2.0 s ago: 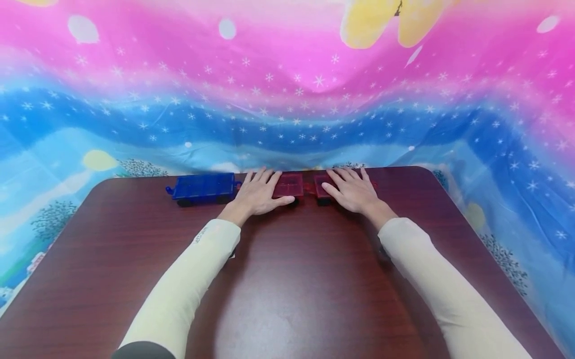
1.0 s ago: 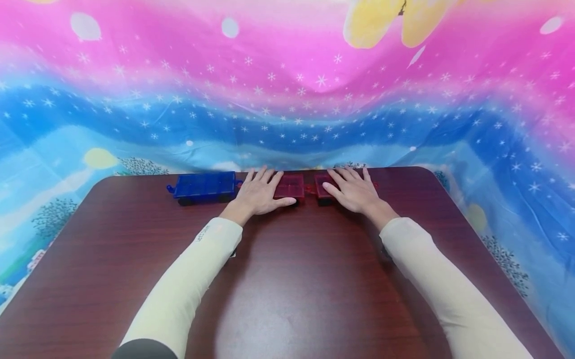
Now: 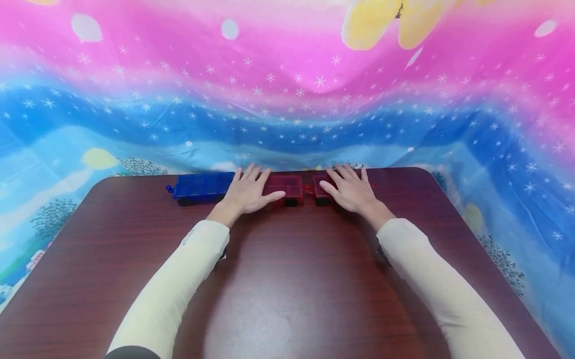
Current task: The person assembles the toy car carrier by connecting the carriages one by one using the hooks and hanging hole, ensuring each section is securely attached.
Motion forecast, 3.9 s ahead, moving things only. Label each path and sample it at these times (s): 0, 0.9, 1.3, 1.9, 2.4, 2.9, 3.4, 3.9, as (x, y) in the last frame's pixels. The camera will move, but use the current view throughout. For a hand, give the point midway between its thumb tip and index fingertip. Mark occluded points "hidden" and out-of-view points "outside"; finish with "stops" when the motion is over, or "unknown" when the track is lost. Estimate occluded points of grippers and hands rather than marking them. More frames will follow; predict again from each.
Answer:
left hand: (279, 180) (262, 174) (250, 175) (232, 176) (218, 177) unknown

